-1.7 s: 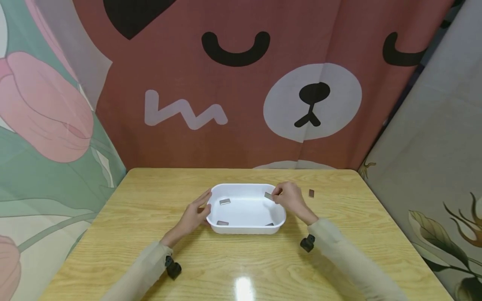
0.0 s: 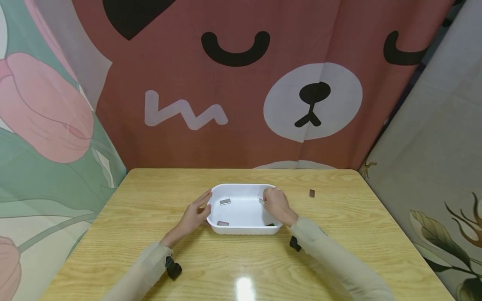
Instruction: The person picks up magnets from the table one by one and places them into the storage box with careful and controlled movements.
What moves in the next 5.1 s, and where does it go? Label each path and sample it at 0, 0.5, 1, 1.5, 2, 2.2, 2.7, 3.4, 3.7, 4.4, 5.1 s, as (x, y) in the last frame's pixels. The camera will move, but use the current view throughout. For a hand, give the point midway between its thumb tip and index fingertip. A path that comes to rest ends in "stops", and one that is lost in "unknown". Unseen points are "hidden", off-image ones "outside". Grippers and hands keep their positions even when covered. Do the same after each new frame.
right hand: (269, 203) (271, 203) (271, 202) (271, 202) (271, 202) (270, 202) (268, 200) (268, 196) (268, 195) (271, 192) (274, 189)

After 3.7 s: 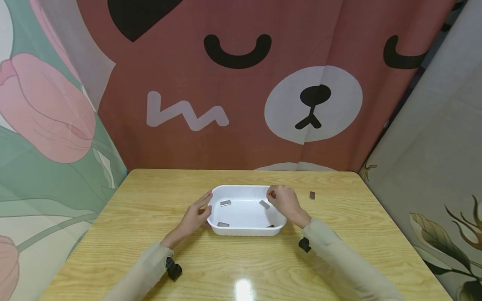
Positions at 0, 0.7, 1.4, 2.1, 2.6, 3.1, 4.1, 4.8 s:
right hand: (269, 196) (271, 193) (275, 191) (277, 190) (279, 190) (281, 190) (288, 190) (295, 191)

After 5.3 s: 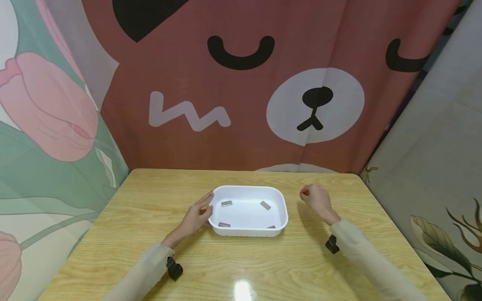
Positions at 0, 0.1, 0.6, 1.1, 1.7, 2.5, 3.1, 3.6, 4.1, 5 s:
right hand: (303, 194) (305, 195) (310, 197) (315, 199) (319, 201) (317, 200) (318, 199) (318, 200) (320, 204) (318, 204)

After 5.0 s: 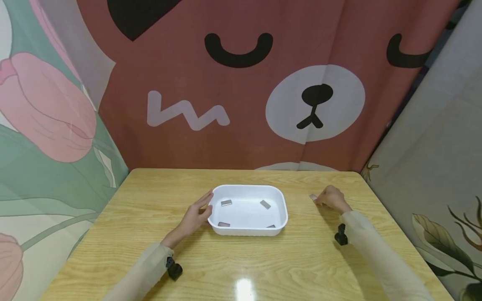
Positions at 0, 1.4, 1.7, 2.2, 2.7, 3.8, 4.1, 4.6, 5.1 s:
small rectangular metal magnet: (313, 197) (314, 197) (314, 197) (314, 197) (313, 197) (306, 193) (303, 192) (301, 191) (296, 188)
right hand: (318, 203) (319, 201) (320, 200) (320, 200) (319, 199) (312, 195) (310, 194) (307, 192) (304, 190)

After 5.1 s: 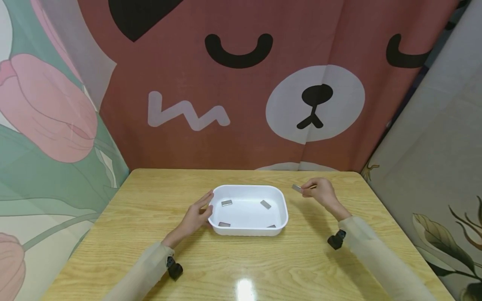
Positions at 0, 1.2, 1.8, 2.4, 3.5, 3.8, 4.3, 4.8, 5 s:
small rectangular metal magnet: (297, 188) (282, 192) (276, 196) (273, 198) (259, 205) (257, 206) (252, 210) (249, 213) (247, 214)
right hand: (304, 190) (289, 195) (284, 198) (279, 201) (266, 207) (263, 208) (259, 211) (255, 213) (255, 214)

